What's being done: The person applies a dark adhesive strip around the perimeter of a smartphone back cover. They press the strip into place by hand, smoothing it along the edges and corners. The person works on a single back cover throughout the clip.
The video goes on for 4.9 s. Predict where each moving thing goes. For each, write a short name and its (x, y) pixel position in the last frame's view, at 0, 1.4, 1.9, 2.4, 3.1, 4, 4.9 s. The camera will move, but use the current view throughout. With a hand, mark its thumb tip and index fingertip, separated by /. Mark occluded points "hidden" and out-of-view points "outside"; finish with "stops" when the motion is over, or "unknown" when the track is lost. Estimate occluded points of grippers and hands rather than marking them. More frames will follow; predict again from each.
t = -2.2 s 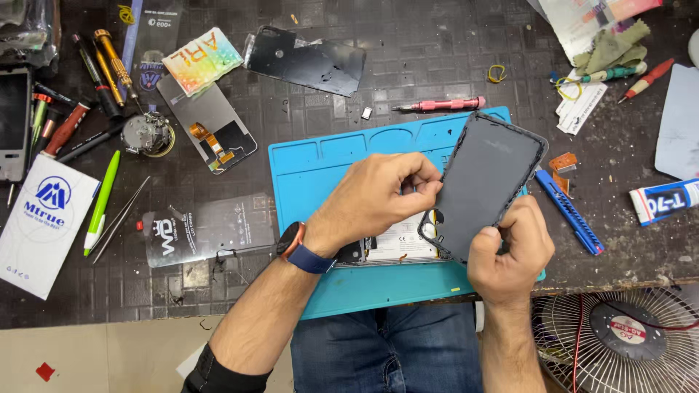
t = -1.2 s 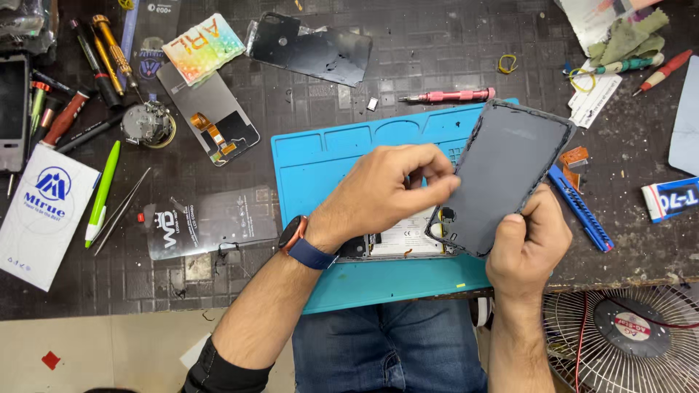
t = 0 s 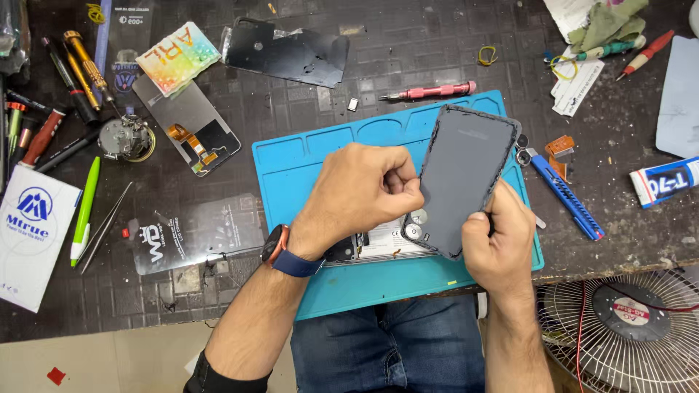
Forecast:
dark gray phone back cover: (461, 180) (446, 192) (448, 189) (450, 192) (460, 190) (449, 244) (447, 251)
left hand: (415, 192)/(406, 188) (383, 133)/(373, 113) (412, 153)/(411, 152) (415, 156)/(415, 148) (418, 163)/(418, 161) (426, 209)/(404, 215) (426, 217)/(396, 226)
right hand: (478, 215)/(471, 210) (473, 217)/(465, 212) (473, 216)/(463, 203) (472, 221)/(455, 196) (482, 223)/(466, 209) (479, 212)/(465, 206) (471, 222)/(457, 219)

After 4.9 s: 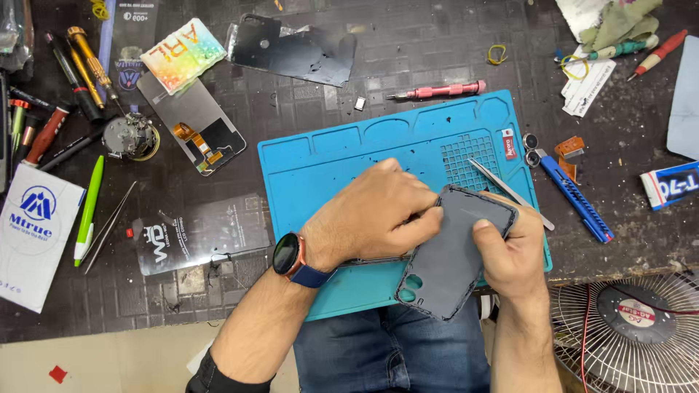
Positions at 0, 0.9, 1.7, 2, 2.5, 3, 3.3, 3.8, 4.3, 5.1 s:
dark gray phone back cover: (454, 252) (454, 256) (450, 268) (451, 272) (454, 271) (453, 257) (441, 258) (435, 278) (430, 281) (427, 279)
left hand: (433, 219)/(402, 227) (442, 212)/(409, 224) (444, 250)/(406, 245) (447, 252)/(410, 248) (448, 256)/(411, 251) (439, 236)/(403, 229) (440, 237)/(402, 228) (447, 258)/(406, 246) stops
right hand: (478, 223)/(463, 220) (474, 227)/(460, 218) (459, 221)/(463, 216) (463, 223)/(464, 219) (469, 225)/(465, 220) (526, 208)/(489, 205) (492, 223)/(489, 200) (465, 230)/(468, 227) (472, 236)/(468, 232) (471, 236)/(472, 234)

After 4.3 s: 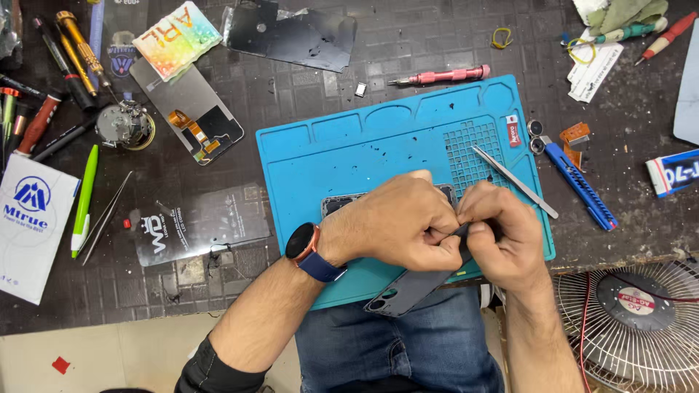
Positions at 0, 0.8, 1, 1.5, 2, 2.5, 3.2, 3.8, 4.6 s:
dark gray phone back cover: (431, 271) (428, 269) (428, 268) (426, 268) (426, 268) (425, 262) (430, 262) (423, 257) (426, 267)
left hand: (447, 249)/(409, 237) (450, 249)/(409, 235) (450, 246)/(409, 237) (447, 245)/(407, 236) (446, 246)/(407, 237) (446, 237)/(410, 231) (448, 237)/(413, 229) (440, 233)/(406, 229) (446, 233)/(416, 232)
right hand: (474, 225)/(469, 221) (472, 225)/(473, 223) (474, 225)/(476, 223) (472, 224)/(475, 224) (476, 223)/(471, 222) (461, 216)/(474, 205) (469, 193)/(474, 196) (462, 196)/(476, 195) (459, 201)/(474, 203)

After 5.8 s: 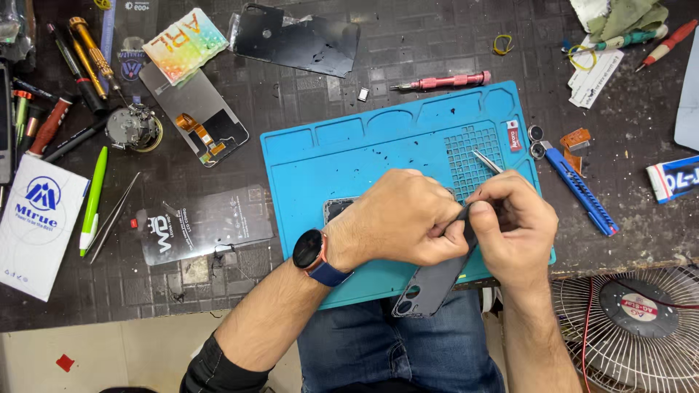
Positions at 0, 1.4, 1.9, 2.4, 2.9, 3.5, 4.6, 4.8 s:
dark gray phone back cover: (439, 265) (446, 267) (445, 263) (441, 265) (430, 270) (433, 259) (395, 253) (395, 249)
left hand: (456, 234)/(425, 232) (457, 239)/(423, 237) (452, 237)/(421, 234) (453, 233)/(421, 232) (450, 236)/(419, 237) (450, 225)/(414, 227) (419, 223)/(382, 218) (420, 220)/(382, 213)
right hand: (474, 203)/(478, 202) (479, 208)/(476, 208) (489, 208)/(475, 202) (461, 202)/(472, 197) (459, 198)/(471, 199) (475, 194)/(489, 191) (445, 192)/(441, 186) (445, 188)/(443, 181)

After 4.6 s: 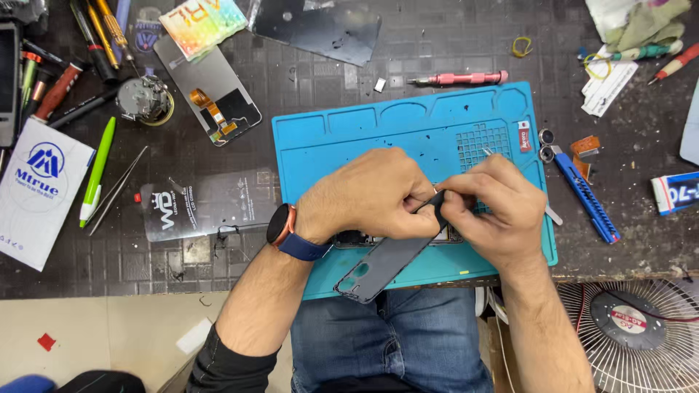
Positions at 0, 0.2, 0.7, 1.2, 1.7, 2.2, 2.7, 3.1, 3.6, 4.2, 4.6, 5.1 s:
dark gray phone back cover: (398, 247) (398, 243) (397, 238) (398, 239) (396, 237) (397, 234) (397, 229) (397, 230) (396, 231) (392, 232) (395, 230) (405, 221)
left hand: (424, 219)/(387, 211) (425, 216)/(388, 206) (426, 213)/(386, 203) (427, 212)/(387, 205) (427, 211)/(388, 205) (427, 203)/(388, 198) (424, 196)/(383, 199) (423, 197)/(382, 197) (423, 201)/(383, 198) (419, 201)/(382, 197) (418, 199)/(381, 198) (421, 188)/(382, 191)
right hand: (451, 190)/(449, 183) (451, 186)/(450, 179) (451, 183)/(453, 176) (470, 183)/(470, 180) (504, 186)/(493, 199) (475, 181)/(467, 181) (462, 186)/(500, 206) (463, 179)/(496, 201) (450, 185)/(452, 177) (447, 184)/(456, 177) (494, 172)/(490, 176) (573, 165)/(566, 160)

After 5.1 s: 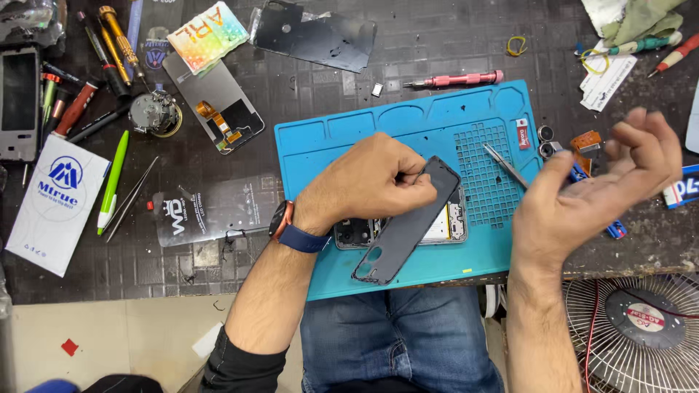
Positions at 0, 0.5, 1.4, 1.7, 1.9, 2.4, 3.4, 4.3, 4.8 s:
dark gray phone back cover: (407, 222) (418, 213) (442, 235) (442, 235) (440, 237) (440, 238) (440, 232) (434, 227) (448, 203)
left hand: (422, 188)/(384, 193) (423, 180)/(387, 181) (467, 214)/(421, 207) (468, 216)/(420, 204) (468, 217)/(422, 207) (462, 218)/(418, 208) (456, 211)/(416, 207) (454, 202)/(411, 198) (437, 151)/(408, 175)
right hand: (572, 162)/(564, 157) (482, 164)/(488, 143) (504, 196)/(500, 199) (505, 201)/(500, 197) (506, 204)/(502, 198) (508, 211)/(500, 204) (509, 198)/(496, 188) (504, 165)/(504, 179) (571, 172)/(568, 170)

